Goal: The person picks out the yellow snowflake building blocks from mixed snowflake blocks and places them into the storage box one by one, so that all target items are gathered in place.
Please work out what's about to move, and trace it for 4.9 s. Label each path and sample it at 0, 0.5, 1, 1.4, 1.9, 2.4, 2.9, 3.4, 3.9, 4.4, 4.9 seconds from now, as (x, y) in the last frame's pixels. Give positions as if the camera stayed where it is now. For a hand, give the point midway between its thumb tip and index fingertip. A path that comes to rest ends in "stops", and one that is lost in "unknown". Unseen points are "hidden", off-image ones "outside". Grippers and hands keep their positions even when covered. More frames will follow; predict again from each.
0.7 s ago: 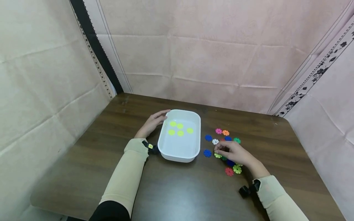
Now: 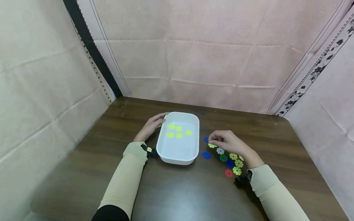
yellow snowflake block: (212, 145) (194, 135) (190, 138) stops
right hand: (208, 143) (190, 133) (185, 137) (185, 137) (182, 134) (185, 129) (196, 127) (212, 137) (213, 144) stops

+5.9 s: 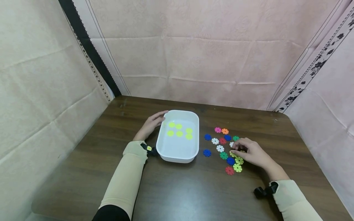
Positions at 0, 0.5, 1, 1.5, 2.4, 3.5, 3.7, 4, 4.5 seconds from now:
yellow snowflake block: (233, 153) (233, 154) (233, 152) (234, 151) (206, 141) (173, 143) stops
right hand: (231, 151) (233, 153) (233, 153) (233, 152) (205, 139) (212, 133) (229, 139) (240, 149) (240, 155)

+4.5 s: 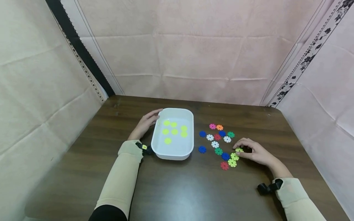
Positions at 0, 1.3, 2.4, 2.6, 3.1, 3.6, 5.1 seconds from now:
yellow snowflake block: (239, 150) (240, 151) (242, 147) (242, 146) (243, 144) (211, 137) (181, 140)
right hand: (234, 151) (234, 152) (239, 147) (239, 147) (239, 144) (209, 137) (175, 135)

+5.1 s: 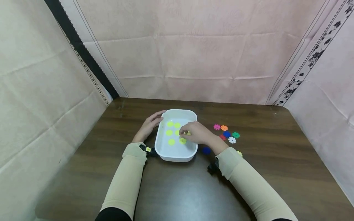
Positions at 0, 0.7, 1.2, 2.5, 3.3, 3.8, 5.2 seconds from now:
right hand: (179, 137) (184, 130) (188, 130) (212, 140) (212, 147) (211, 146) (238, 153)

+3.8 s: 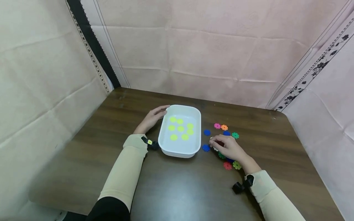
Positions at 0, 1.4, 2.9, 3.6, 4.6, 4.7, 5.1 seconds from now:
yellow snowflake block: hidden (235, 154) (188, 141) stops
right hand: (209, 144) (235, 153) (185, 134) (229, 142) (237, 162) (237, 162) (238, 158)

